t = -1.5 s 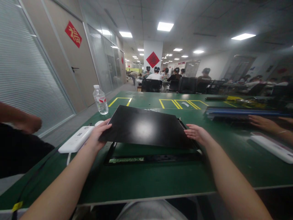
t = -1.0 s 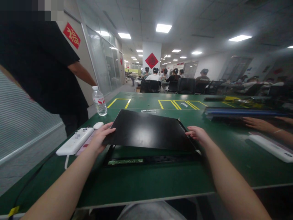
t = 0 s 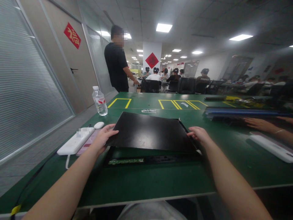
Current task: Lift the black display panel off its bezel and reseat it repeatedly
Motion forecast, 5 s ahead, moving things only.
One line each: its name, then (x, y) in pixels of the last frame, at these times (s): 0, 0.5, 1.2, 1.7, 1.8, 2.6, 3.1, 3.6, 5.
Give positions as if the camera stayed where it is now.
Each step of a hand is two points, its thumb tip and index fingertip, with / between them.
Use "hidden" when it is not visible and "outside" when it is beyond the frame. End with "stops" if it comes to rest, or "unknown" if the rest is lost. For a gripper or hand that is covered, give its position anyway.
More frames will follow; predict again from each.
left hand: (121, 132)/(118, 126) (121, 133)/(119, 127) (123, 135)/(120, 129) stops

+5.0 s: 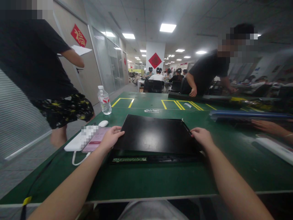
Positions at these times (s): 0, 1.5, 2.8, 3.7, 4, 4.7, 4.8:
left hand: (126, 132)/(124, 129) (125, 138)/(123, 137) stops

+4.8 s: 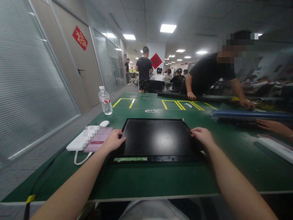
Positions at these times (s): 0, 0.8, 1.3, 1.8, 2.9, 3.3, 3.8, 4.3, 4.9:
left hand: (125, 138)/(124, 137) (126, 132)/(125, 129) (126, 132)/(123, 126) (125, 132)/(121, 125) (126, 132)/(123, 125) (127, 132)/(126, 127) (126, 134)/(125, 131) (125, 137)/(125, 136) (124, 138)/(124, 135)

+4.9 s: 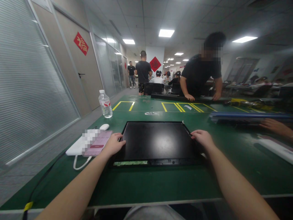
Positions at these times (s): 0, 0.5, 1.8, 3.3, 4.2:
left hand: (125, 141)/(124, 138) (125, 141)/(125, 138) (126, 141)/(125, 137) (125, 158)/(135, 143) (127, 141)/(128, 137)
right hand: (193, 134)/(191, 134) (193, 134)/(191, 134) (193, 135)/(191, 135) (188, 137)/(184, 137) (191, 136)/(187, 135)

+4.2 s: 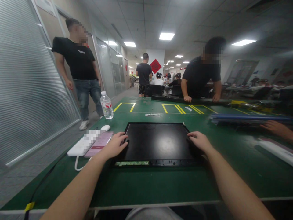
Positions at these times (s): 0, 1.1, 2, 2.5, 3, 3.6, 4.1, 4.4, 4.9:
left hand: (128, 142)/(129, 138) (121, 143)/(127, 138) (121, 143)/(127, 138) (121, 142)/(127, 137) (122, 139)/(126, 131) (128, 139)/(127, 133) (128, 138)/(127, 131) (128, 137)/(127, 131) (128, 133)/(127, 124)
right hand: (191, 138)/(187, 136) (194, 142)/(189, 138) (193, 142)/(188, 138) (195, 142)/(188, 138) (194, 142)/(188, 138) (194, 142)/(188, 138) (194, 142)/(187, 138) (194, 142)/(188, 138) (191, 134)/(191, 131)

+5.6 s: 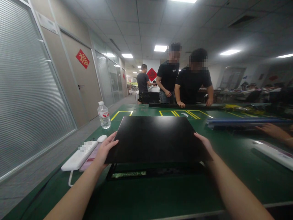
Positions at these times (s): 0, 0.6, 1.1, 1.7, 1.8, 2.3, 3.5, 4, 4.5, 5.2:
black display panel: (156, 138) (174, 131) (189, 132) (207, 133) (207, 133) (206, 133) (202, 132) (184, 126) (162, 137) (153, 137)
left hand: (119, 140)/(120, 131) (126, 145)/(124, 138) (128, 156)/(130, 148) (128, 156)/(130, 150) (128, 156)/(130, 150) (128, 156)/(130, 151) (128, 156)/(131, 151) (127, 146)/(126, 140) (125, 144)/(127, 139) (118, 140)/(119, 134)
right hand: (193, 133)/(187, 133) (203, 132)/(201, 135) unknown

